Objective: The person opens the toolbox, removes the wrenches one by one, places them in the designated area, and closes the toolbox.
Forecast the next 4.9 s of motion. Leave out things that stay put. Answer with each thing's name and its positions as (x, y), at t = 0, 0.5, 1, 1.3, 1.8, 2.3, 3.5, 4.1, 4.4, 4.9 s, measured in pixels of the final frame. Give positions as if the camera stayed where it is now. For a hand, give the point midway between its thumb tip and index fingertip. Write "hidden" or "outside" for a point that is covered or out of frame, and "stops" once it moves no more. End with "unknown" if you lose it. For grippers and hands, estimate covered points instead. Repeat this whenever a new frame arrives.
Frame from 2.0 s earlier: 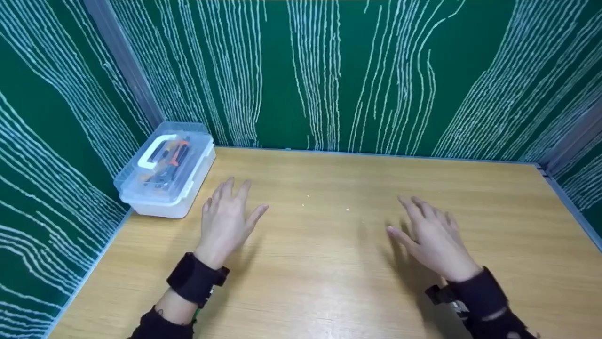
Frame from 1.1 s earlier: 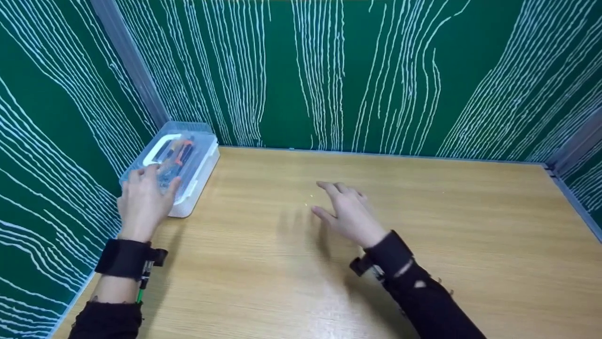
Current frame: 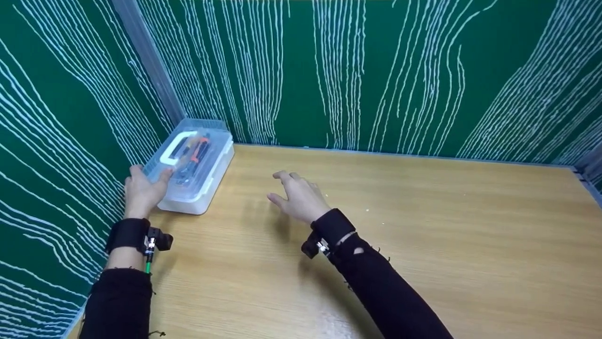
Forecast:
clear plastic toolbox with white handle: (189, 166) (188, 166) (189, 167) (200, 172) (217, 181) (228, 188) (245, 194) (270, 192) (285, 192) (314, 194)
left hand: (164, 164) (165, 165) (168, 167) (179, 171) (192, 178) (201, 185) (218, 189) (243, 184) (257, 182) (286, 180)
right hand: (283, 182) (270, 182) (257, 178) (260, 174) (270, 160) (283, 153) (302, 153) (328, 157) (344, 163) (376, 172)

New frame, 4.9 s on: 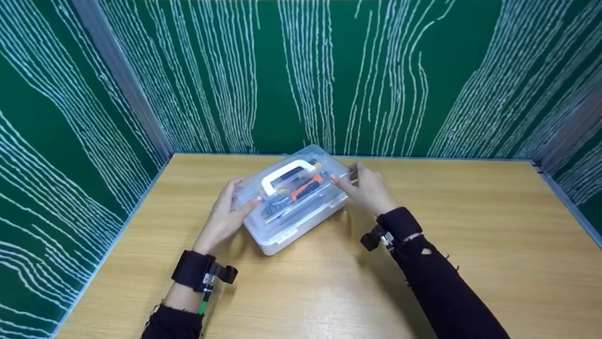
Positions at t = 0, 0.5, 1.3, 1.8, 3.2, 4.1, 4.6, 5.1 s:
clear plastic toolbox with white handle: (292, 199) (319, 202) (349, 207) (366, 212) (383, 221) (383, 222) (385, 227) (390, 235)
left hand: (263, 186) (290, 184) (320, 183) (337, 183) (343, 205) (342, 217) (342, 213) (344, 207)
right hand: (351, 174) (382, 183) (420, 201) (441, 213) (449, 188) (440, 185) (453, 197) (464, 226)

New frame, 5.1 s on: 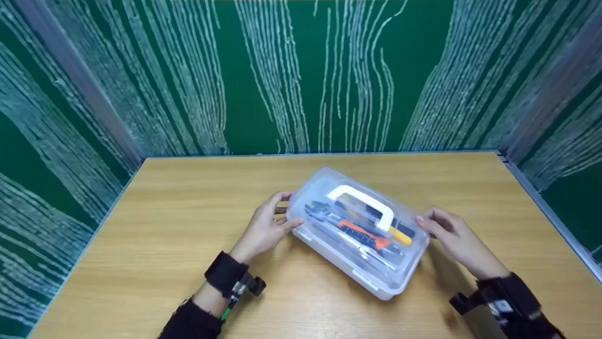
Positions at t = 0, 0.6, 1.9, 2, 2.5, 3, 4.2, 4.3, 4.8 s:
clear plastic toolbox with white handle: (357, 231) (356, 241) (342, 249) (342, 248) (342, 248) (343, 248) (340, 239) stops
left hand: (312, 205) (313, 199) (322, 185) (321, 186) (321, 185) (321, 185) (318, 180) stops
right hand: (428, 218) (424, 248) (398, 279) (398, 278) (399, 275) (398, 273) (394, 262) (395, 262) (403, 245)

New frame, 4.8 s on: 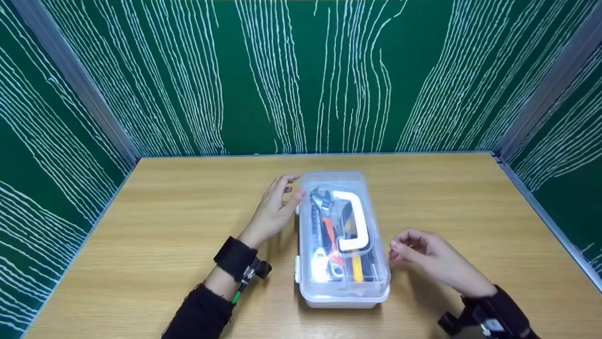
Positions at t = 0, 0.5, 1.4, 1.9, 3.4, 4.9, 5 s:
left hand: (314, 181) (339, 221) (368, 268) stops
right hand: (402, 244) (386, 219) (383, 224) (381, 221) (381, 221) (400, 224) (398, 226)

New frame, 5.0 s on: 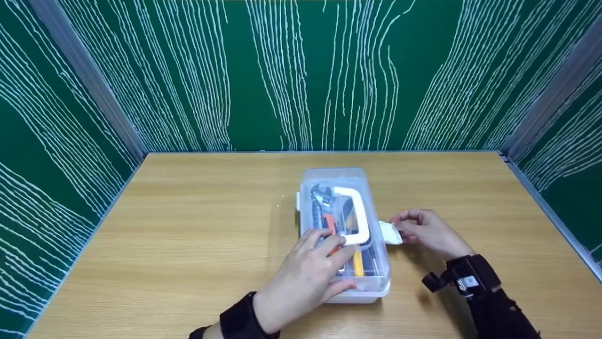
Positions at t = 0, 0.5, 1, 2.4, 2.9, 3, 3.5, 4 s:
left hand: (371, 265) (369, 264) (371, 265) (325, 210) stops
right hand: (404, 223) (395, 229) (389, 232) (389, 224) (388, 223) (388, 223) (390, 219) (390, 218)

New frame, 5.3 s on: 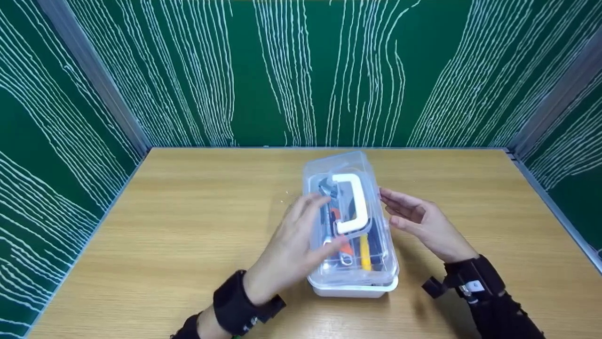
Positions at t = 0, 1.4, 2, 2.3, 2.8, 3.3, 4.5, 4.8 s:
left hand: (352, 215) (398, 249) (389, 248) (385, 249) (378, 241) (356, 239) (325, 236) (317, 235)
right hand: (398, 201) (391, 209) stops

